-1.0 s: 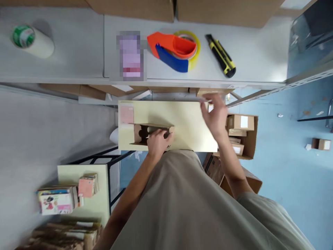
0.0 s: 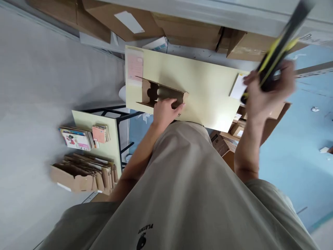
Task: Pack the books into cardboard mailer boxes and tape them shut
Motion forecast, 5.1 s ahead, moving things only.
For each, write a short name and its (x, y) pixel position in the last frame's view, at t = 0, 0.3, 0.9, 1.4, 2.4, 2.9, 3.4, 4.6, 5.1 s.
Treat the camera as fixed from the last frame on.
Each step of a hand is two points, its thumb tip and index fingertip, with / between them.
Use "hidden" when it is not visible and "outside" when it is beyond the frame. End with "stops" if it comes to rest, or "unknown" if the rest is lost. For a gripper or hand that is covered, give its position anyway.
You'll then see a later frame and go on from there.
yellow and black utility knife: (276, 56) (202, 104) (198, 100) (198, 99) (198, 98) (198, 101) (195, 102) (257, 62) outside
left hand: (184, 103)/(178, 106) (182, 99)/(183, 96) (183, 98)/(181, 97) (184, 96)/(181, 93) (186, 94)/(184, 98) (184, 95)/(182, 101) (179, 96)/(179, 100) (194, 89)/(195, 82) (210, 70)/(214, 62)
right hand: (256, 66)/(265, 54) (200, 107)/(198, 99) (196, 104)/(193, 95) (197, 103)/(194, 94) (199, 102)/(197, 97) (197, 105)/(198, 101) (196, 105)/(197, 102) (255, 75)/(268, 47) outside

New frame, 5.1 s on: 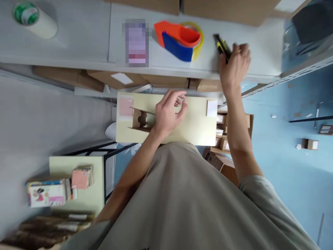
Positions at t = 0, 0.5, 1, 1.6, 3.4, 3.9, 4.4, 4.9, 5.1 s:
small cardboard mailer box: (150, 121) (151, 122) (155, 124) (154, 124) (163, 118) (162, 117) stops
yellow and black utility knife: (224, 49) (228, 54) stops
right hand: (225, 55)/(232, 48) (165, 127)/(173, 120) (170, 122)/(175, 114) (172, 120)/(176, 114) (175, 119)/(175, 114) (170, 116)/(174, 116) (173, 121)/(175, 115) (169, 58)/(179, 40) (175, 47)/(186, 36)

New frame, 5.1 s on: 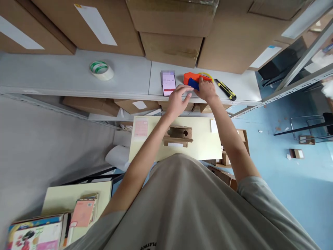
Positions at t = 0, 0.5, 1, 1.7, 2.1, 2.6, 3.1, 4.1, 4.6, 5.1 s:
orange and blue tape dispenser: (197, 81) (185, 122) (173, 139) (159, 141) (161, 147) (167, 140) (166, 131) (168, 130) (168, 133) (179, 135)
left hand: (191, 92)/(194, 89) (183, 134)/(179, 133) (167, 145)/(168, 141) (148, 145)/(153, 139) (147, 146)/(153, 144) (157, 134)/(158, 138) (166, 128)/(163, 134) (176, 139)/(173, 127) unknown
right hand: (193, 85)/(199, 78) (181, 130)/(184, 127) (167, 147)/(175, 140) (161, 152)/(171, 145) (167, 158)/(173, 149) (163, 144)/(177, 144) (163, 134)/(177, 133) (165, 133)/(179, 132) (165, 136)/(180, 133) (173, 138)/(188, 132)

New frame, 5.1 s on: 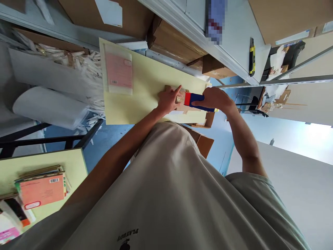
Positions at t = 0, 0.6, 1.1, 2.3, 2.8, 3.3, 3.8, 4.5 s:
small cardboard mailer box: (182, 99) (182, 101) (186, 102) (187, 101) (183, 102) (191, 107) (191, 107) (183, 105)
orange and blue tape dispenser: (197, 101) (193, 103) (191, 104) (200, 102) (201, 108) (230, 77) (239, 36) (242, 40)
left hand: (180, 102)/(182, 85) (181, 108)/(179, 91) (186, 109)/(176, 91) (186, 112)/(175, 90) (176, 113)/(171, 92) (215, 100)/(228, 78) (212, 83)/(216, 61) (169, 105)/(166, 109)
right hand: (190, 104)/(203, 100) (189, 106)/(195, 100) (188, 107)/(190, 100) (195, 104)/(196, 103) (199, 109)/(201, 112) (231, 81)/(224, 83) (243, 32)/(241, 32) (192, 106)/(192, 101)

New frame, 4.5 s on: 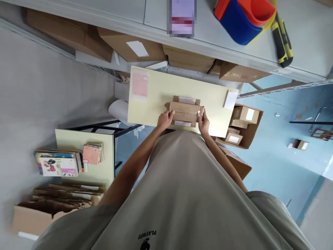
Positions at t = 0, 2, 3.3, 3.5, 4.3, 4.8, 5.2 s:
small cardboard mailer box: (185, 112) (182, 100) stops
pink book in translucent wrap: (139, 85) (139, 85) hidden (158, 91) (183, 100) (182, 105) (184, 102)
right hand: (198, 114)/(204, 108) (207, 103)/(199, 110) (178, 97)/(176, 96) (166, 99)/(167, 96) (191, 97)/(187, 96) (191, 103)/(187, 102) (208, 106)/(205, 101)

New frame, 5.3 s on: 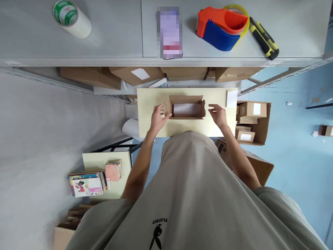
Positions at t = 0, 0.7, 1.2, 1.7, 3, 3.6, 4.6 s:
orange and blue tape dispenser: (222, 28) (222, 28) (222, 28) (222, 28) (209, 68) (179, 111) (175, 118)
left hand: (169, 115)/(165, 104) (174, 112)/(166, 96) (173, 112)/(174, 109) (171, 110)/(174, 108) (191, 95)/(190, 92) (173, 120)/(173, 118) (168, 110)/(170, 114)
right hand: (208, 109)/(206, 106) (201, 112)/(203, 100) (201, 112)/(198, 108) (200, 108)/(198, 107) (196, 82)/(201, 79) (170, 119)/(178, 116) (169, 121)/(183, 122)

